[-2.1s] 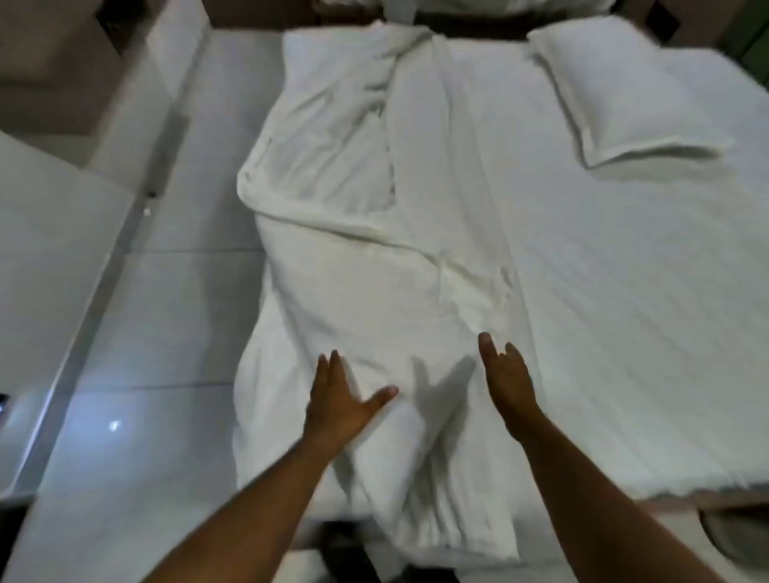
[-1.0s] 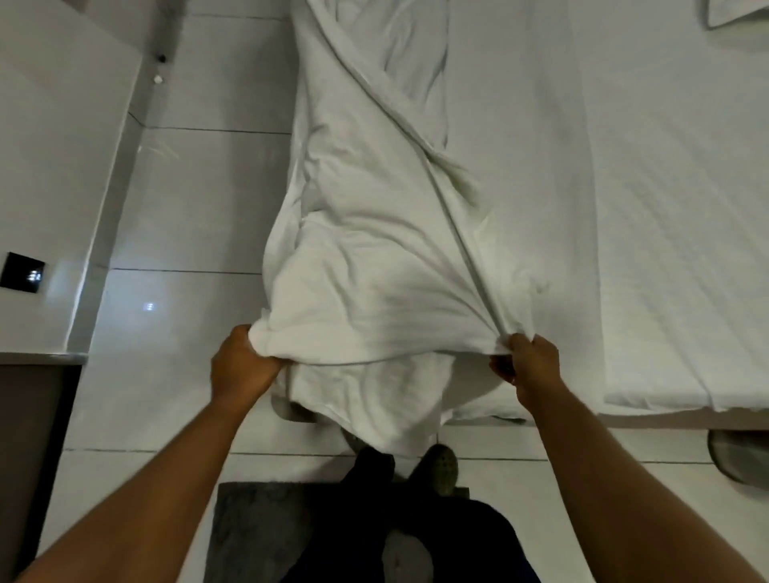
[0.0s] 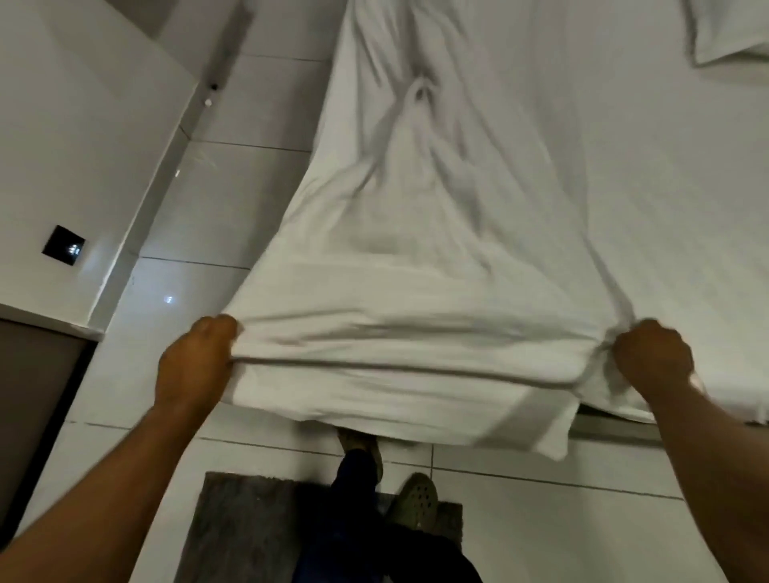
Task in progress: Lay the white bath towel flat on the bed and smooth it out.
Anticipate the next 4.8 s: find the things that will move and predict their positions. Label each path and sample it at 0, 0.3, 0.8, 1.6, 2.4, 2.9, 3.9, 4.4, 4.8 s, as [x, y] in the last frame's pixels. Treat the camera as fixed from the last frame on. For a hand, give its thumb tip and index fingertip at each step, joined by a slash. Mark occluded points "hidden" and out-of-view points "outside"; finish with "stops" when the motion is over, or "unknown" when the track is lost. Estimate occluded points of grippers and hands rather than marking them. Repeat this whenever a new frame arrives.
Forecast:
white bath towel: [427, 186] [467, 194] [462, 219] [456, 199] [453, 143] [459, 122] [461, 99] [431, 101] [459, 127]
left hand: [227, 368]/[232, 342] [238, 412]/[256, 390] [226, 421]/[225, 416] [409, 350]/[411, 316] [346, 176]/[324, 189] [346, 164]/[313, 165] [421, 225]/[411, 188] [384, 166]/[409, 131] [398, 171]/[421, 130]
right hand: [618, 355]/[633, 362] [609, 380]/[599, 398] [587, 401]/[597, 411] [444, 327]/[455, 304] [468, 247]/[493, 231] [437, 227]/[465, 206] [567, 191]/[587, 207] [434, 223]/[468, 234] [439, 231]/[473, 241]

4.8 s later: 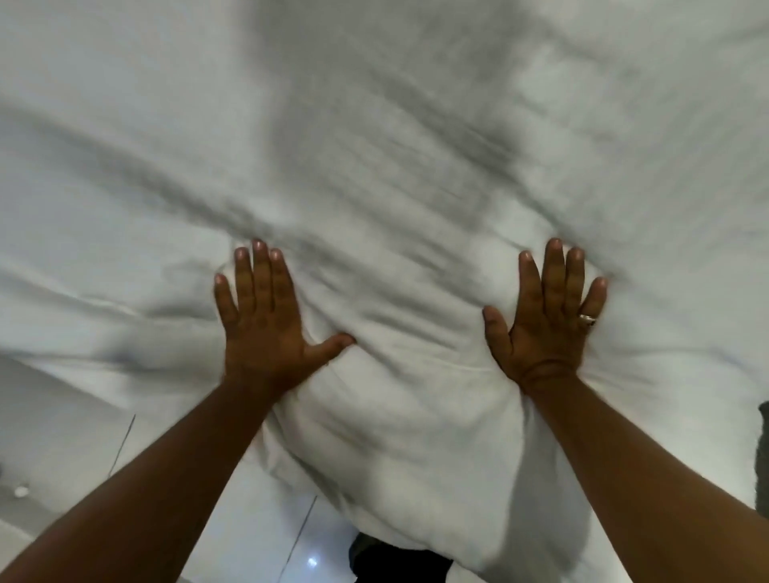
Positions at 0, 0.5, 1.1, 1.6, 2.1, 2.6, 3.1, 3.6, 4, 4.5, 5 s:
white bath towel: [312, 192] [308, 218] [147, 185] [135, 214] [136, 184] [205, 195] [287, 176] [214, 145] [63, 99] outside outside
left hand: [351, 332]/[271, 257] [355, 337]/[278, 255] [41, 365]/[44, 348] [142, 426]/[158, 338] [140, 349]/[173, 279] [196, 274]/[206, 203] [214, 137]/[193, 36] [215, 135]/[200, 42] [21, 102]/[94, 67] outside outside
right hand: [490, 301]/[532, 253] [487, 321]/[541, 294] [364, 529]/[372, 508] [204, 443]/[246, 394] [189, 370]/[260, 331] [290, 301]/[349, 275] [430, 197]/[509, 191] [480, 172]/[565, 178] [129, 253]/[209, 245] [15, 348]/[59, 310] outside

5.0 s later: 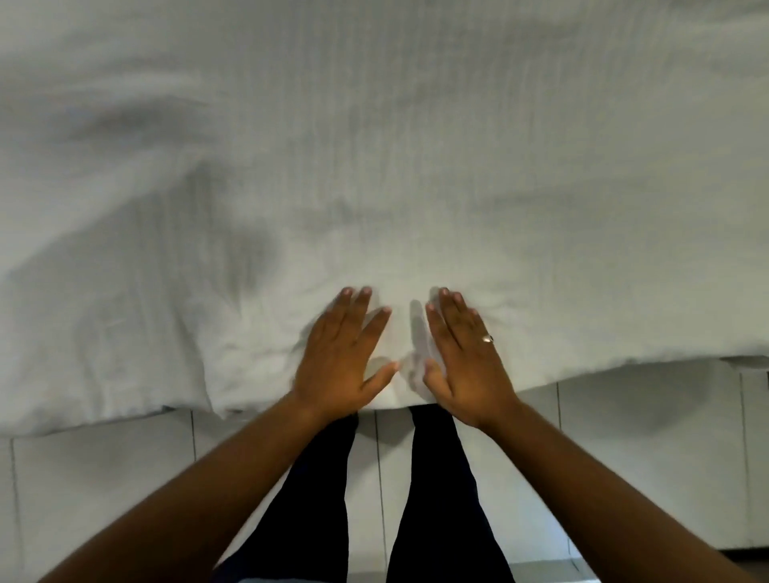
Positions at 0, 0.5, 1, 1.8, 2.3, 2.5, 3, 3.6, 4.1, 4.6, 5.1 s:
white bath towel: [384, 198] [362, 196] [343, 201] [431, 134] [350, 187] [273, 201] [187, 191] [188, 172] [162, 207] [158, 206] [118, 195]
left hand: [396, 353]/[378, 300] [278, 303]/[235, 256] [227, 260]/[185, 218] [364, 85]/[325, 9] [347, 83]/[319, 13] [203, 163]/[192, 110] [74, 247]/[61, 180] [87, 245]/[65, 177] [79, 246]/[65, 180] [88, 244]/[74, 182] [28, 259]/[61, 194]
right hand: [421, 348]/[430, 295] [504, 265]/[546, 247] [479, 221]/[516, 211] [528, 51]/outside [437, 170]/[482, 146] [447, 209]/[515, 221] [229, 275]/[287, 250] [241, 269]/[295, 249] [117, 290]/[166, 273] [150, 301]/[199, 288] [54, 350]/[87, 408]

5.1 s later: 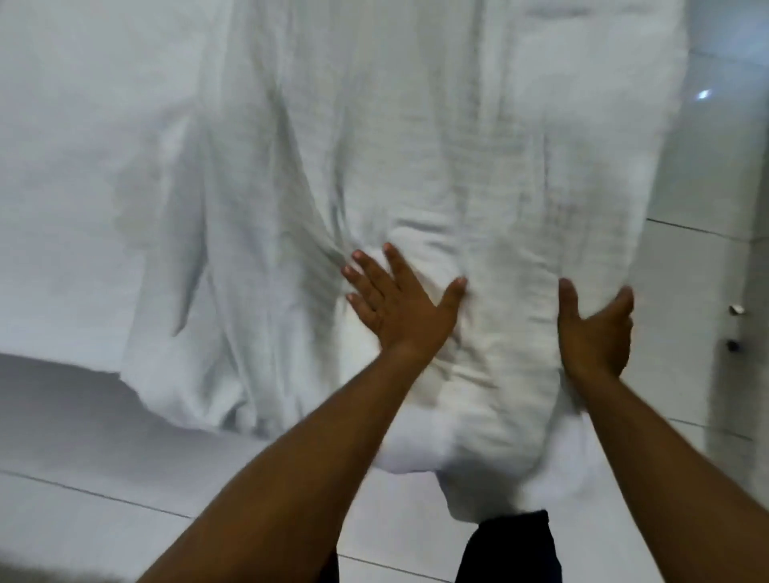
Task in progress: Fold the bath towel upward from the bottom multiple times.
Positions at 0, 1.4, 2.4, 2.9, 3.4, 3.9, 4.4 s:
white bath towel: [421, 168] [341, 297] [341, 328] outside outside outside [293, 153]
left hand: [459, 281]/[389, 250] [152, 474]/[155, 433] [176, 531]/[177, 488] outside outside unknown
right hand: [564, 282]/[623, 289] [479, 566]/[510, 571] outside outside outside unknown

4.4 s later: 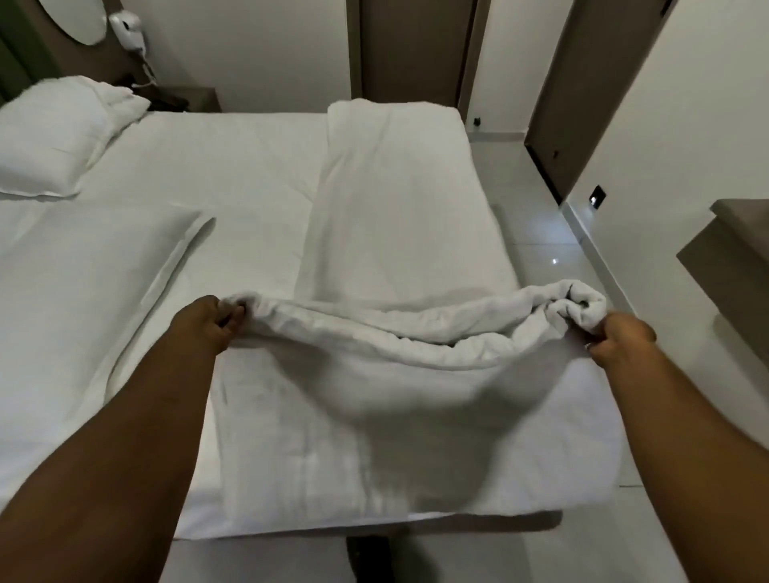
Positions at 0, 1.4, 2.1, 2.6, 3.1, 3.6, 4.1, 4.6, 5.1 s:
white bath towel: [408, 301] [407, 279] [410, 306] [407, 306] [423, 365] [413, 310] [399, 280] [402, 286] [407, 281]
left hand: [219, 304]/[221, 305] [396, 327]/[384, 305] [387, 424]/[368, 391] [317, 430]/[326, 423] [250, 453]/[255, 457] [309, 285]/[295, 295] [321, 259]/[323, 265] [324, 274]/[327, 277] [389, 308]/[379, 288]
right hand: [600, 320]/[592, 306] [418, 310]/[424, 299] [465, 407]/[483, 390] [518, 422]/[510, 418] [569, 450]/[565, 449] [531, 313]/[523, 311] [460, 264]/[474, 268] [442, 274]/[467, 288] [426, 297]/[438, 288]

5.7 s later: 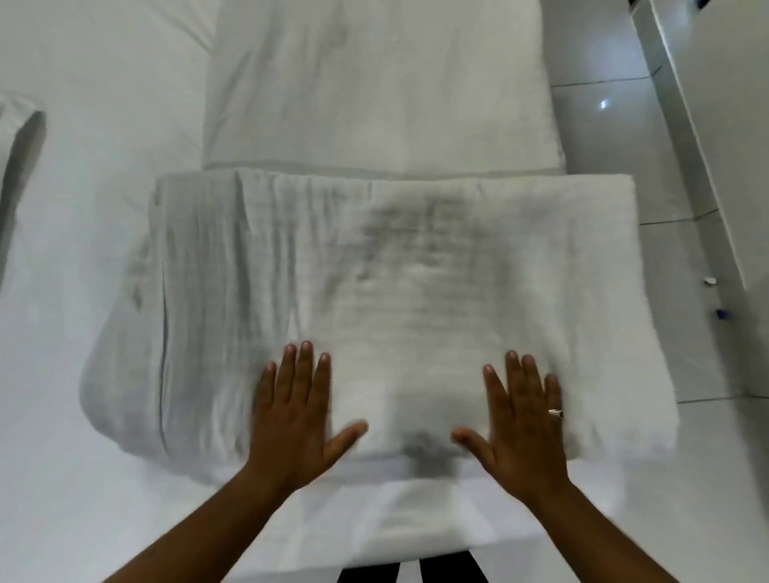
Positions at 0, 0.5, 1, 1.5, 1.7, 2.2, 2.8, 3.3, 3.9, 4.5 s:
white bath towel: [390, 258] [387, 261] [375, 426] [408, 333] [412, 278] [391, 207] [392, 219] [386, 220] [392, 267] [428, 545]
left hand: [361, 431]/[323, 362] [286, 395]/[294, 369] [147, 554]/[182, 518] [255, 349]/[238, 316] [264, 251]/[247, 240] [349, 290]/[322, 240] [290, 234]/[231, 186] [329, 398]/[304, 327] [262, 351]/[264, 333] [204, 523]/[239, 474]
right hand: [452, 432]/[488, 372] [509, 390]/[489, 365] [720, 539]/[650, 483] [560, 329]/[567, 318] [541, 234]/[535, 242] [437, 260]/[457, 217] [519, 238]/[555, 205] [504, 393]/[523, 320] [520, 343]/[506, 328] [636, 467]/[615, 446]

